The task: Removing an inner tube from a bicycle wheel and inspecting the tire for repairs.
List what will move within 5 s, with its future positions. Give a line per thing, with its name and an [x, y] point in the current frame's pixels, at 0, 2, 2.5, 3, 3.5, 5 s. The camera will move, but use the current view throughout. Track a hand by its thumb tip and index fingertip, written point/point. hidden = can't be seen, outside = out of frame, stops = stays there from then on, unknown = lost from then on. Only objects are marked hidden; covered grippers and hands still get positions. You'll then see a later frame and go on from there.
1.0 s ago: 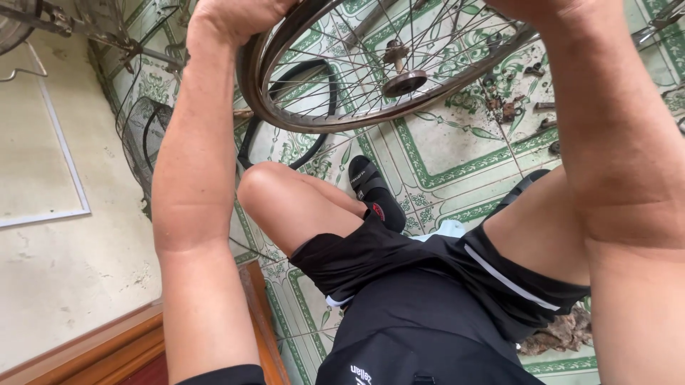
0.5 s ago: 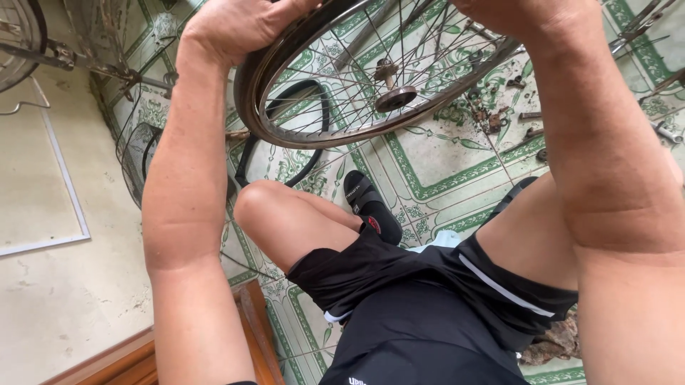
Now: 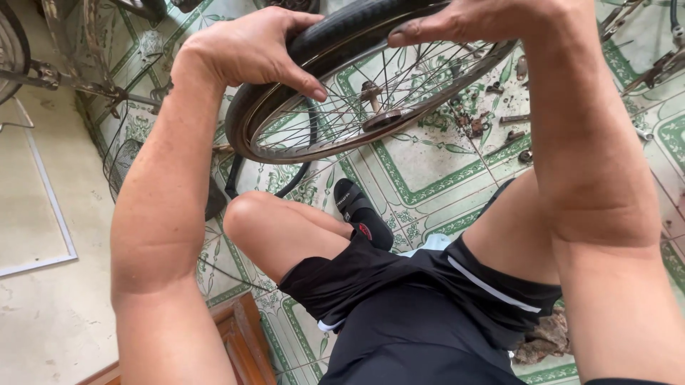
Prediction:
spoked bicycle wheel with black tire: [370, 83] [357, 86] [361, 86] [348, 92] [337, 87] [338, 99]
left hand: [323, 98]/[336, 39] [298, 109]/[291, 79] [295, 104]/[290, 69] [323, 112]/[336, 64] [284, 91]/[270, 59] [314, 123]/[311, 85]
right hand: [401, 40]/[434, 22] [400, 84]/[417, 56] [384, 91]/[408, 58] [414, 108]/[409, 73] [386, 98]/[406, 63] [379, 125]/[378, 89]

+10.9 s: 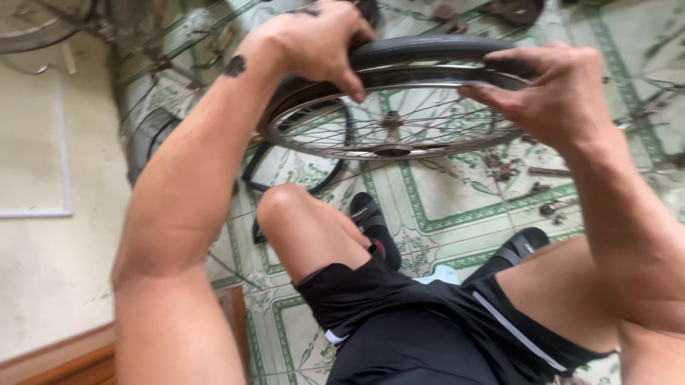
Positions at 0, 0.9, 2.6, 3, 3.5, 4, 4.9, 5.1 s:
spoked bicycle wheel with black tire: [394, 107] [400, 108] [405, 103] [390, 114] [410, 113] [409, 114] [423, 116] [418, 126]
left hand: [358, 103]/[370, 57] [352, 111]/[363, 67] [340, 86]/[327, 55] [403, 118]/[396, 60] [407, 118]/[412, 73] [380, 120]/[387, 72] [367, 113]/[377, 47] [387, 131]/[393, 82]
right hand: [474, 88]/[491, 55] [433, 101]/[439, 77] unknown

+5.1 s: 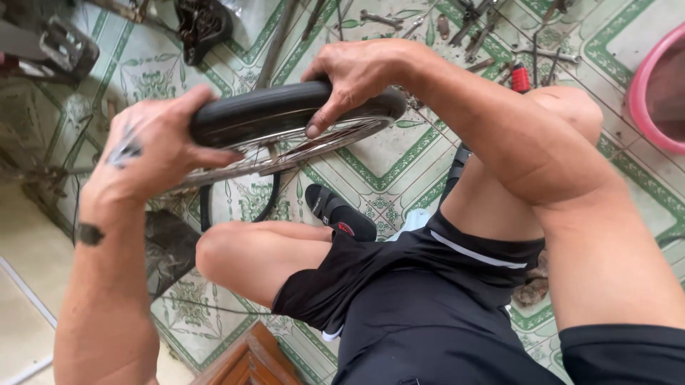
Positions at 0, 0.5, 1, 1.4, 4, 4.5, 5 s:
spoked bicycle wheel with black tire: [268, 134] [267, 136] [256, 139] [258, 140] hidden [222, 165] [194, 208]
thin dark metal tire lever rod: hidden hidden hidden hidden [609, 57] outside [297, 42]
left hand: [239, 159]/[214, 110] [201, 165]/[178, 108] [185, 173]/[157, 113] [241, 163]/[214, 105] unknown
right hand: [313, 136]/[312, 105] [298, 138]/[308, 110] [339, 132]/[343, 105] [335, 132]/[333, 101] [647, 20]/[652, 27] outside outside

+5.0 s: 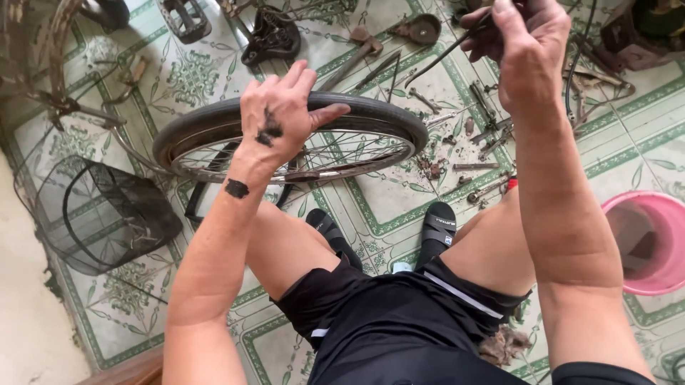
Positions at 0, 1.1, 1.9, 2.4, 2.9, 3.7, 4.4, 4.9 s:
spoked bicycle wheel with black tire: [293, 144] [279, 154] [292, 153] [309, 153] [309, 168] [325, 154] [321, 106] [316, 97]
thin dark metal tire lever rod: [452, 48] [389, 72] [441, 68] [422, 114] [372, 177] [389, 169] [398, 166] [376, 157]
left hand: [346, 106]/[308, 79] [339, 145]/[312, 112] [351, 139]/[323, 110] [335, 106]/[275, 93] [211, 113]/[148, 131] [236, 100]/[175, 55] [259, 76]/[242, 34] [255, 45]/[236, 28]
right hand: outside [403, 41]/[393, 37] [466, 41]/[461, 43] [412, 117]/[406, 116] [366, 173]/[367, 162] [384, 171]/[380, 162] [393, 170]/[393, 159] [375, 187]/[374, 159]

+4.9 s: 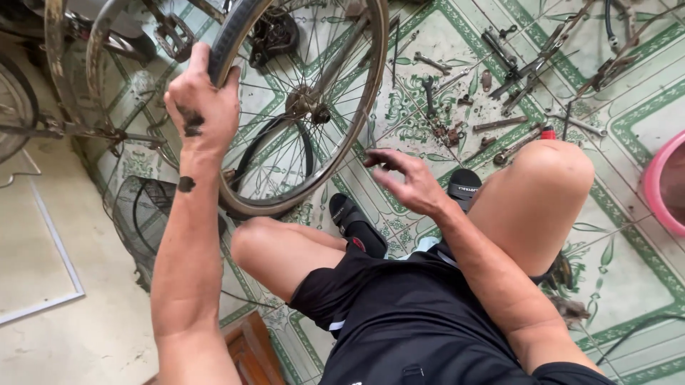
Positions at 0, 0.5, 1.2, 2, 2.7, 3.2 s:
spoked bicycle wheel with black tire: [302, 103] [304, 110] [301, 112] [289, 112] [297, 106] [323, 101]
thin dark metal tire lever rod: [370, 150] [380, 154] [354, 104] [365, 97] [360, 111] [320, 96]
left hand: [235, 68]/[214, 58] [254, 85]/[236, 60] [280, 108]/[279, 96] [290, 122]/[285, 112] [278, 120]/[265, 91] [272, 91]/[253, 70]
right hand: [373, 180]/[370, 152] [381, 155]/[378, 132] [358, 124]/[358, 113] [358, 114]/[354, 108] [357, 117]/[354, 102] [325, 104]/[317, 97]

